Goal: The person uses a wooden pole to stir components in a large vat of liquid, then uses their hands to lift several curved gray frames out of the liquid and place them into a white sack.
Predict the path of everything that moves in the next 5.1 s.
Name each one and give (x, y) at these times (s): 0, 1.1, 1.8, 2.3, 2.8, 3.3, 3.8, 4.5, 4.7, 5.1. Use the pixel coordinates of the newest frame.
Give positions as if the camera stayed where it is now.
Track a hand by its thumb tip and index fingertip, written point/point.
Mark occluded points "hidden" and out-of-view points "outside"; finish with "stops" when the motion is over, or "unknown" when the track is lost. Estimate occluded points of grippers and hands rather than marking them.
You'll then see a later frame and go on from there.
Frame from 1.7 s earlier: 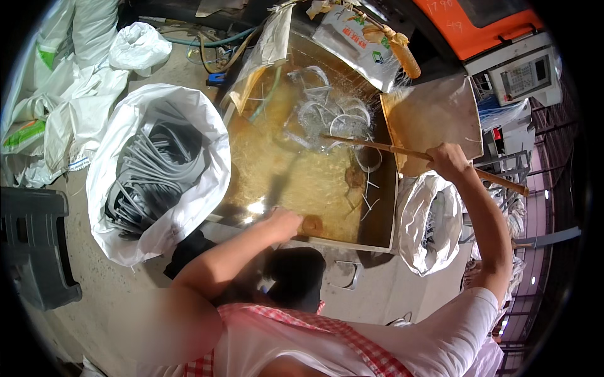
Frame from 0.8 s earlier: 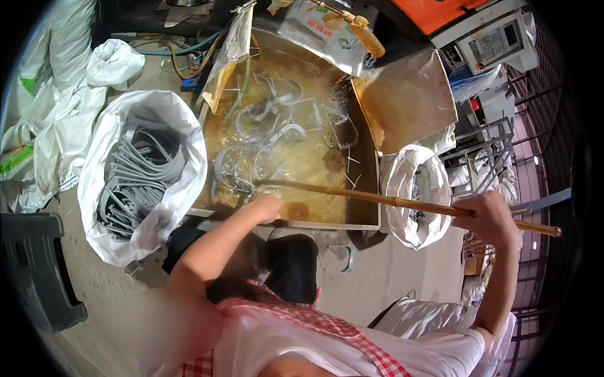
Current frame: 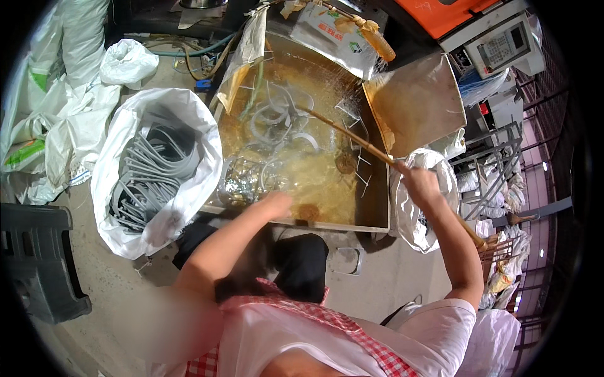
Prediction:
wooden pole: (392, 162) (413, 160) (422, 195) (421, 187) (363, 167) (370, 156) (359, 179) (365, 170) (357, 164) (359, 164)
right hand: (409, 176)/(402, 164) (414, 166)/(414, 160) (450, 221)/(449, 207) (446, 233)/(447, 220) (381, 210)/(380, 205) (378, 187)/(376, 187) (401, 260)/(398, 254) (403, 244)/(402, 237) (390, 224)/(390, 217) (380, 219)/(382, 212)

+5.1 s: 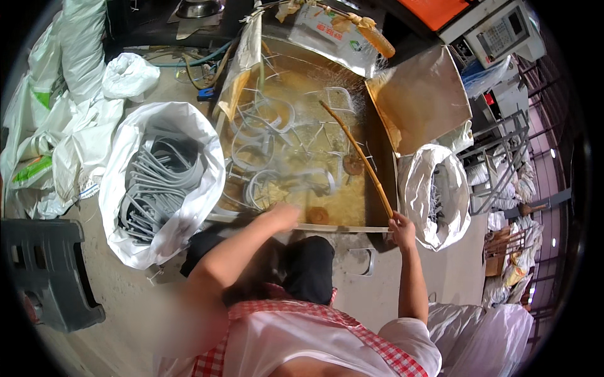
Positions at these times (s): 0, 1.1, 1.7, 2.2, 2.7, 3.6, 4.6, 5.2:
wooden pole: (366, 165) (439, 237) (432, 236) stops
bunch of curved gray frames: hidden hidden (231, 181) (231, 181) (233, 169) (268, 140) (242, 154) (237, 154)
left hand: (294, 224)/(295, 216) (289, 226)/(292, 214) (291, 219)/(291, 215) (303, 215)/(301, 209) (304, 192)/(305, 183) (272, 164)/(247, 156) (244, 171)/(237, 155) (330, 241)/(338, 246)
right hand: (390, 219)/(393, 212) (435, 261)/(447, 258) (319, 216)/(317, 206) (296, 207)/(294, 200) (220, 211)/(223, 198) (268, 190)/(267, 183) (319, 191)/(328, 195) (316, 170)/(317, 167)

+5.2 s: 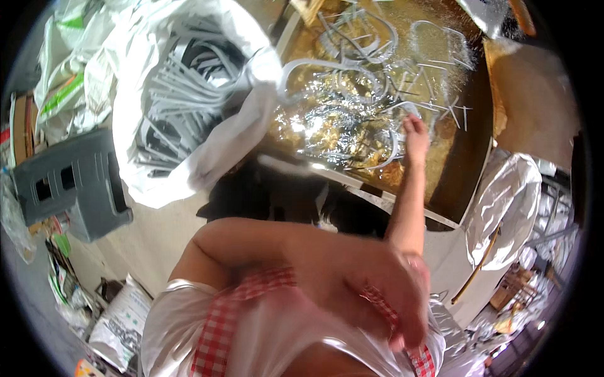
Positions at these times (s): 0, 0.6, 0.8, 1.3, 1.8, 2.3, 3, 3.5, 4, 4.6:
curved gray frame: (396, 123) (405, 126) (402, 121) (413, 87) (324, 40) (395, 86) (389, 73) (410, 115) (380, 133) (384, 131)
curved gray frame: hidden hidden hidden hidden (393, 128) (389, 122) (443, 130) (433, 148) (467, 171) (426, 150)
left hand: (379, 335)/(383, 338) (372, 130)/(376, 126) (371, 120)/(373, 114) (382, 94)/(369, 84) (330, 53)/(341, 59) (367, 124)/(371, 111) (377, 104)/(384, 89) (392, 147)/(398, 138) (385, 165)/(393, 147) (372, 168)/(383, 157)
right hand: (405, 119)/(407, 115) (404, 148)/(409, 152) (387, 145)/(390, 149) (374, 127)/(387, 113) (417, 140)/(420, 140) (395, 116)/(389, 113) (443, 129)/(438, 128) (431, 151)/(424, 149) (486, 177)/(480, 173) (434, 180)/(435, 184)

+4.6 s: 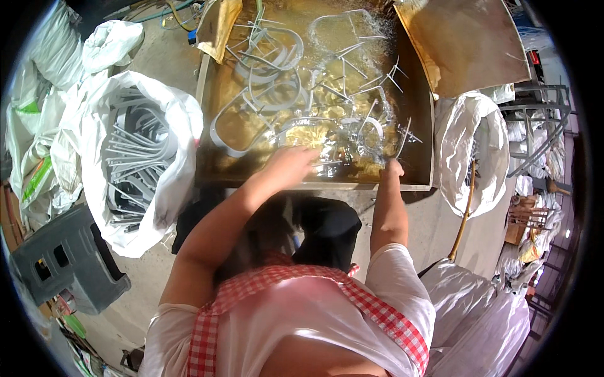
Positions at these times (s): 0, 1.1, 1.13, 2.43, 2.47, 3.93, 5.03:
bunch of curved gray frames: (222, 132) (228, 128) (229, 128) (252, 141) (251, 140) (259, 115) (241, 120)
curved gray frame: (281, 52) (281, 52) (281, 52) (281, 52) (281, 52) (281, 52) (282, 65)
left hand: (309, 166)/(316, 153) (244, 136)/(243, 142) (243, 138)/(241, 143) (262, 122)/(271, 122) (260, 123)/(269, 122) (282, 117)/(272, 103) (295, 147)/(295, 146)
right hand: (391, 156)/(393, 160) (297, 163)/(288, 149) (297, 163)/(288, 151) (293, 104)/(318, 95) (295, 104)/(321, 95) (280, 115)/(284, 110) (300, 65)/(305, 64)

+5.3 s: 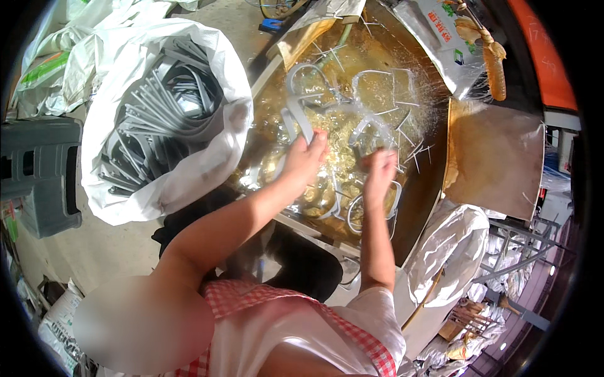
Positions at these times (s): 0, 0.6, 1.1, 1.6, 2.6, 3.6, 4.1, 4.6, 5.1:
bunch of curved gray frames: (297, 121) (350, 201) (340, 223) (319, 232) (350, 210) (352, 173) (341, 171) (330, 152) (332, 213)
curved gray frame: (373, 127) (368, 164) hidden hidden hidden hidden hidden hidden hidden
curved gray frame: (307, 77) (307, 77) (323, 137) (321, 144) (439, 164) (383, 179) hidden hidden hidden
left hand: (322, 137)/(325, 140) (341, 226)/(336, 219) (309, 250)/(311, 248) (300, 269)/(299, 269) (320, 225)/(323, 214) (334, 180)/(337, 178) (343, 176)/(354, 171) (347, 196)/(360, 176) (349, 218)/(355, 226)
right hand: (375, 151)/(373, 155) (380, 167)/(370, 165) (379, 148)/(371, 151) (312, 126)/(304, 135) (468, 168)/(462, 171) (342, 217)/(349, 202) (330, 220)/(327, 203) (360, 197)/(367, 172) (347, 180)/(348, 157)

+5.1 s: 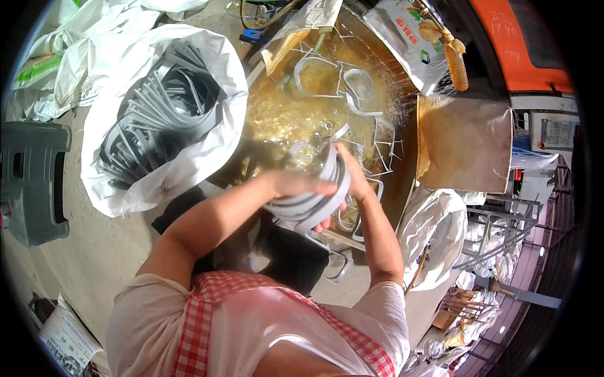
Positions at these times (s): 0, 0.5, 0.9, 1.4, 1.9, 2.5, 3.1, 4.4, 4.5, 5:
bunch of curved gray frames: (316, 193) (352, 133) (339, 109) (344, 107) (324, 122) (318, 118) (305, 102) stops
thin gray plastic sprue: hidden (316, 214) (344, 237) (346, 240) (423, 245) hidden hidden hidden hidden hidden
pair of curved gray frames: hidden hidden hidden hidden (319, 203) (301, 160) (328, 148) (349, 184) (326, 191) (348, 159)
left hand: (334, 186)/(339, 199) (331, 165)/(306, 110) (303, 133)/(299, 119) (296, 127)/(296, 112) (285, 134)/(281, 120) (292, 127)/(293, 108) (298, 155)/(300, 136) (309, 136)/(311, 141) (307, 137)/(308, 141) (331, 186)/(326, 175)
right hand: (326, 166)/(326, 146) (360, 153)/(357, 151) (383, 149)/(362, 136) (350, 210)/(334, 189) (433, 236)/(433, 235) (324, 175)/(327, 168) (328, 147)/(337, 145) (362, 189)/(362, 179) (384, 198)/(381, 195) (360, 171)/(361, 167)

